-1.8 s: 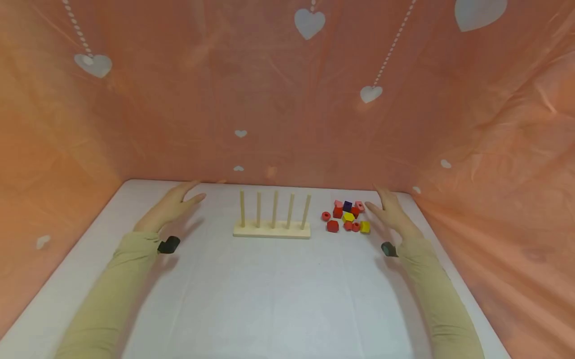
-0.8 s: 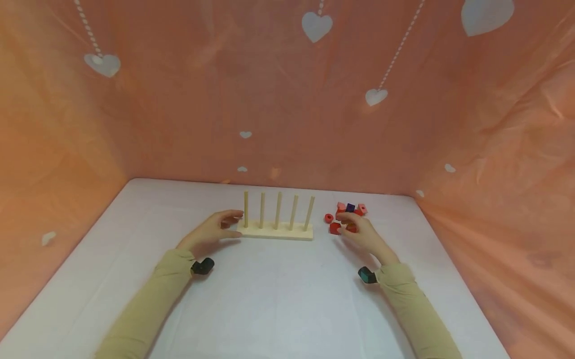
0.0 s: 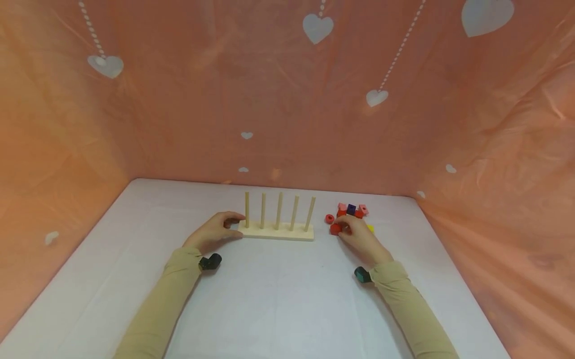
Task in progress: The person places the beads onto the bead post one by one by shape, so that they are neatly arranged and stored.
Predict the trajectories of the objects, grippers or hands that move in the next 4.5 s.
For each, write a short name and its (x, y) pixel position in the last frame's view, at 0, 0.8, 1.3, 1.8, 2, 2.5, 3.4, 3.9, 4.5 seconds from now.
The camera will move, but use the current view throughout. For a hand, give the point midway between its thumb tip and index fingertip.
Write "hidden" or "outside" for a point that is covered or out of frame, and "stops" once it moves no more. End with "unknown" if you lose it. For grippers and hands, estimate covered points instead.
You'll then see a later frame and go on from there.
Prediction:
red hexagonal bead: (335, 229) (322, 187) (273, 184) (247, 186) (245, 191) (246, 200) (246, 222) stops
right hand: (333, 229) (319, 185) (271, 183) (244, 184) (241, 188) (244, 195) (246, 220) (250, 221) (267, 231)

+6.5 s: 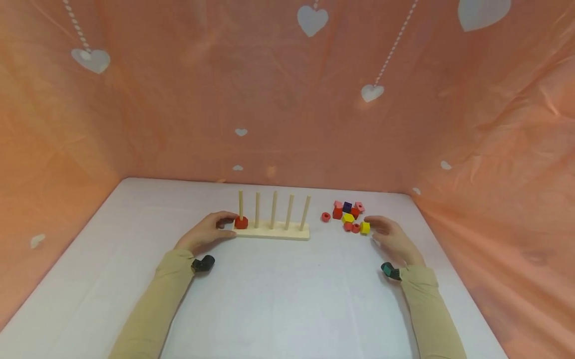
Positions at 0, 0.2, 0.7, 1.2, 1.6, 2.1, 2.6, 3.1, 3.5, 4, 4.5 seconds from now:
yellow hexagonal bead: (365, 228) (365, 228) (363, 228) (362, 229) (366, 225) (360, 202) (332, 182) (286, 175) (256, 178) (244, 184) (240, 189)
right hand: (364, 228) (361, 227) (357, 230) (359, 230) (361, 225) (356, 203) (329, 181) (284, 175) (253, 178) (241, 182) (236, 187)

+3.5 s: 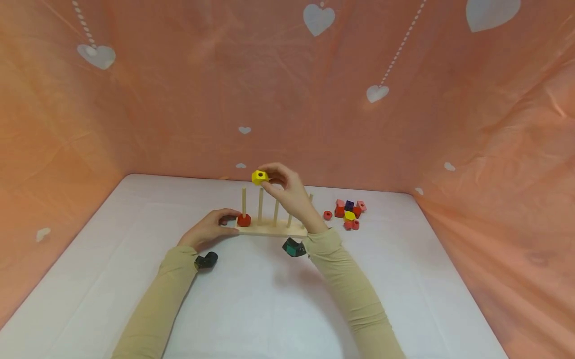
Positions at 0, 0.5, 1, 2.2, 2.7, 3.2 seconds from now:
yellow hexagonal bead: (260, 177) (248, 183) (244, 187) (243, 214) stops
right hand: (257, 177) (244, 181) (239, 186) (242, 211) (250, 212) (286, 225)

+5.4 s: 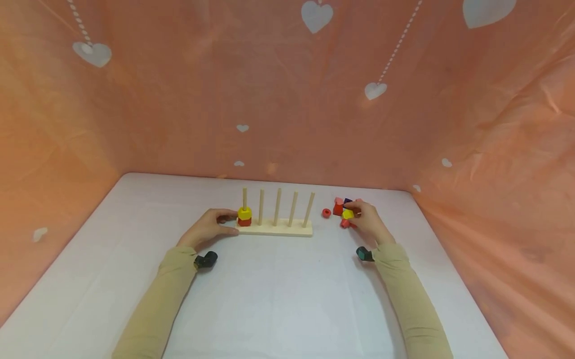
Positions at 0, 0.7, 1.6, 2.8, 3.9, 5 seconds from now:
yellow hexagonal bead: (348, 214) (346, 218) (334, 179) (246, 185) (245, 198) (244, 206)
right hand: (342, 214) (342, 217) (330, 178) (242, 184) (243, 196) (252, 209)

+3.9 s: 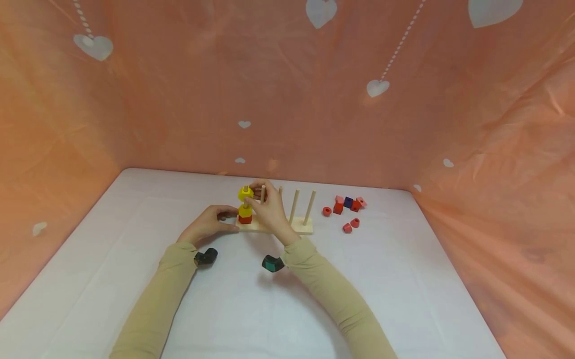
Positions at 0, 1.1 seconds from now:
right hand: (244, 193) (252, 206)

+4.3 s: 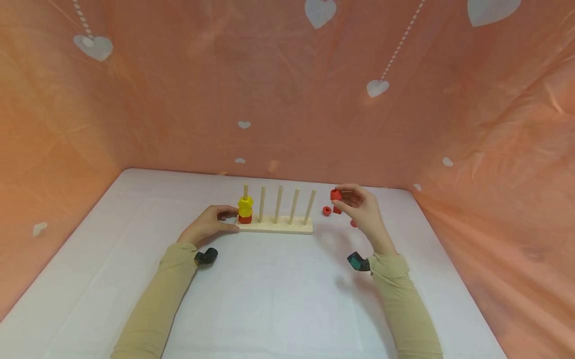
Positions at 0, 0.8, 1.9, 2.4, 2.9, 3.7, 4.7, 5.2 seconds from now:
small red rounded bead: (336, 195) (287, 180) (263, 184) (263, 190) (263, 195) (261, 215) (259, 220) (259, 220)
right hand: (331, 196) (282, 181) (259, 185) (258, 190) (258, 195) (257, 215) (260, 215) (273, 219)

